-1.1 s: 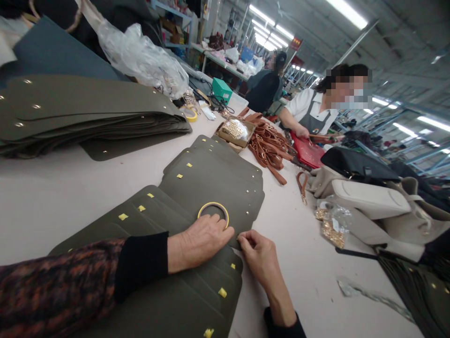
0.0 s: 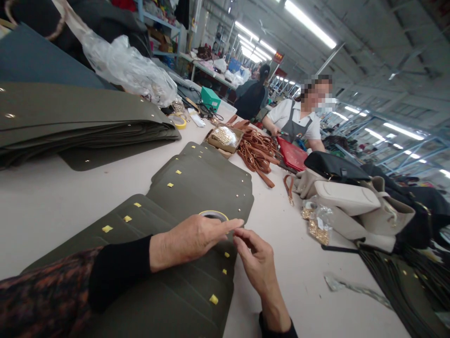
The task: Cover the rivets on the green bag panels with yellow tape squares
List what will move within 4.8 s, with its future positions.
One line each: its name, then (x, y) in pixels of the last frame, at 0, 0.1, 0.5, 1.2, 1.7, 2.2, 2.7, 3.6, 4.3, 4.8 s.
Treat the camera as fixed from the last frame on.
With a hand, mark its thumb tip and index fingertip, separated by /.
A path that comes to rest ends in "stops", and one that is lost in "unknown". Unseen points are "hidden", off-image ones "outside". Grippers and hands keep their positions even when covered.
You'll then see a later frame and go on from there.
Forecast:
yellow tape roll: (213, 222) (212, 221) (216, 218) (211, 219) (209, 220) (208, 218) (208, 217) (208, 197) (214, 209) (213, 210)
yellow tape square: hidden hidden (235, 228) (236, 227) (226, 251) stops
left hand: (224, 238)/(236, 227) (226, 240)/(240, 223) (223, 232)/(225, 235) (220, 239)/(219, 241) (218, 240)/(219, 241) (215, 238)/(220, 242) (212, 234)/(222, 239) (213, 211)/(217, 213) (223, 224)/(236, 208) (224, 220)/(223, 223)
right hand: (238, 239)/(233, 234) (235, 239)/(229, 232) (237, 238)/(229, 238) (238, 227)/(236, 232) (243, 227)/(242, 223) (237, 227)/(232, 228) (238, 226)/(233, 228) (241, 208)/(238, 205) (232, 225)/(226, 219) (234, 226)/(227, 225)

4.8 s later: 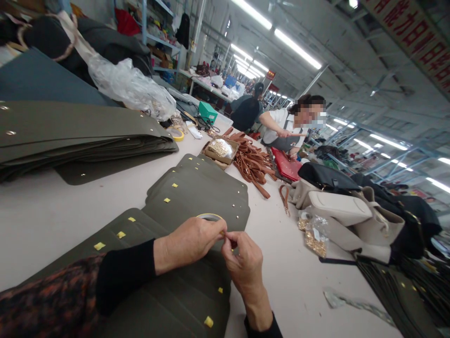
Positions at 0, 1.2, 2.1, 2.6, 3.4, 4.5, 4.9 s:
yellow tape square: (225, 235) (231, 243) (227, 243) hidden hidden (224, 253) (224, 253)
left hand: (220, 235)/(219, 237) (211, 234)/(214, 235) (210, 236)/(213, 238) (218, 227)/(222, 228) (221, 235)/(220, 235) (220, 241)/(219, 245) (215, 240)/(218, 243)
right hand: (230, 240)/(223, 239) (232, 241)/(232, 245) (233, 245)/(227, 247) (229, 250)/(224, 256) (230, 238)/(224, 238) (234, 226)/(233, 228) (238, 232)/(233, 231)

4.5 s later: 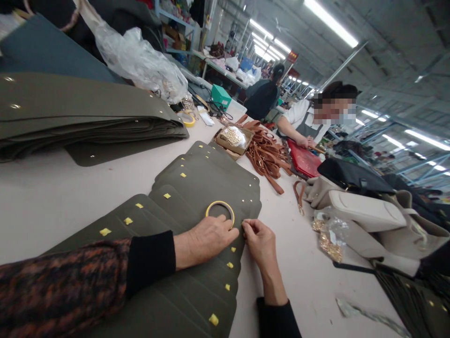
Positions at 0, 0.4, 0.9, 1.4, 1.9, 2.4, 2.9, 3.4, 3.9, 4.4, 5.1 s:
yellow tape roll: (220, 217) (217, 216) (212, 215) (216, 201) (215, 206) (219, 209) (221, 213) (219, 214) (217, 213) (221, 212) (225, 212)
yellow tape square: (243, 223) (242, 223) (238, 236) (233, 251) (233, 251) (233, 251) (233, 251) (233, 251) hidden hidden hidden
yellow tape square: hidden hidden hidden hidden (232, 217) (234, 223) (249, 229) (239, 234) (237, 237) hidden hidden
left hand: (229, 236)/(228, 240) (224, 234)/(226, 238) (218, 229)/(223, 232) (219, 215)/(226, 216) (229, 220)/(238, 212) (229, 224)/(230, 222) (231, 228)/(231, 232) (228, 232)/(226, 234) (225, 228)/(227, 231) (231, 227)/(241, 222) (229, 226)/(233, 229)
right hand: (244, 221)/(242, 223) (248, 228)/(243, 227) (240, 238)/(238, 245) (242, 215)/(237, 214) (239, 225)/(234, 217) (238, 229)/(232, 229) (249, 226)/(247, 231) (241, 234)/(239, 238) (244, 239)/(236, 239) (240, 239)/(236, 246) (240, 230)/(233, 232)

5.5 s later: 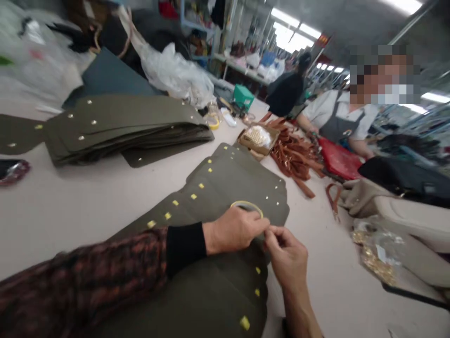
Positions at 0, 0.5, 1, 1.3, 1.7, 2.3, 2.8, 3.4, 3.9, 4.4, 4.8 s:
yellow tape roll: (246, 213) (233, 222) (232, 222) (231, 222) (228, 213) (235, 217) (234, 217) (231, 211) (230, 215) stops
yellow tape square: (267, 228) (258, 229) (256, 228) hidden hidden hidden hidden hidden hidden hidden hidden
yellow tape square: hidden hidden hidden hidden hidden hidden (252, 233) (264, 222) (268, 222) (261, 214) (271, 212)
left hand: (254, 232)/(255, 233) (242, 241)/(242, 242) (242, 241)/(242, 244) (240, 240)/(241, 242) (236, 225)/(239, 230) (248, 235)/(255, 225) (242, 230)/(242, 236) (239, 224)/(240, 226) (240, 231)/(239, 233) (236, 234)/(238, 235) (236, 234)/(237, 237)
right hand: (262, 232)/(259, 235) (263, 228)/(259, 231) (262, 228)/(263, 223) (259, 230)/(253, 230) (256, 243)/(253, 248) (254, 235)/(246, 234) (252, 233)/(249, 239) (268, 221)/(268, 222) (267, 226)/(269, 223) (256, 227)/(260, 214) (268, 217)/(270, 214)

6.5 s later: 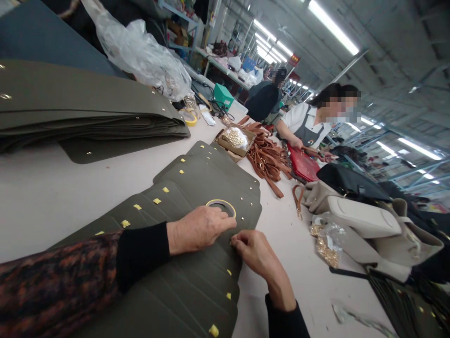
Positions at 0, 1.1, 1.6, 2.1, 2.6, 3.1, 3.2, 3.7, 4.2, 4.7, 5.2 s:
yellow tape roll: (221, 212) (225, 210) (218, 209) (216, 209) (216, 205) (220, 207) (221, 208) (219, 203) (211, 201) (212, 199) (216, 200)
yellow tape square: hidden (246, 215) (244, 216) (242, 217) hidden hidden hidden hidden (232, 233) stops
yellow tape square: hidden hidden hidden hidden hidden hidden (234, 214) (235, 213) (240, 206) (240, 206) hidden
left hand: (223, 227)/(229, 230) (233, 224)/(232, 229) (225, 227)/(225, 230) (223, 227)/(224, 229) (222, 219)/(225, 222) (231, 224)/(244, 207) (232, 223)/(242, 209) (227, 214)/(229, 217) (219, 215)/(222, 218) (218, 213)/(222, 215) (222, 213)/(228, 214)
right hand: (237, 237)/(232, 244) (246, 219)/(243, 224) (244, 217)/(240, 221) (249, 223)/(244, 222) (242, 223)/(239, 229) (239, 222)/(232, 219) (238, 221)/(231, 222) (238, 213)/(235, 219) (241, 204)/(239, 209) (244, 206)/(241, 208) (242, 205)/(239, 206)

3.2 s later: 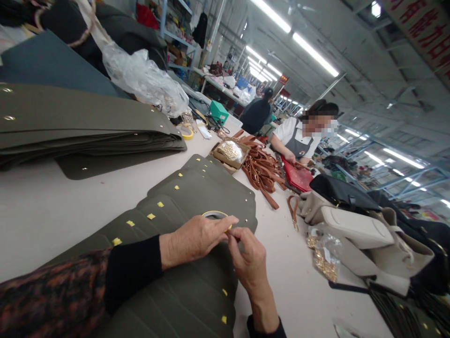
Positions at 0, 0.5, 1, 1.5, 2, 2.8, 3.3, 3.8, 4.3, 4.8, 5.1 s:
yellow tape roll: (216, 223) (214, 218) (206, 215) (207, 213) (211, 214) (211, 221) (212, 215) (211, 220) stops
yellow tape square: (229, 228) (231, 227) (235, 220) (236, 219) hidden hidden (230, 259) hidden hidden hidden hidden
yellow tape square: hidden hidden hidden hidden hidden (226, 233) (235, 222) (235, 237) (226, 240) (224, 242) (224, 245)
left hand: (227, 238)/(237, 223) (222, 228)/(224, 232) (214, 230)/(217, 233) (213, 227)/(217, 230) (218, 228)/(223, 228) (223, 234)/(221, 235) (220, 230)/(221, 233) (216, 235)/(221, 237) (212, 237)/(219, 239) (217, 238)/(219, 238) (220, 236)/(221, 238)
right hand: (233, 236)/(226, 237) (233, 228)/(230, 233) (236, 218)/(235, 223) (239, 220)/(237, 221) (237, 219)/(235, 219) (230, 238)/(225, 239) (240, 219)/(239, 222) (236, 233)/(236, 238) (228, 243)/(225, 247) (229, 247)/(224, 247) (227, 242)/(224, 250)

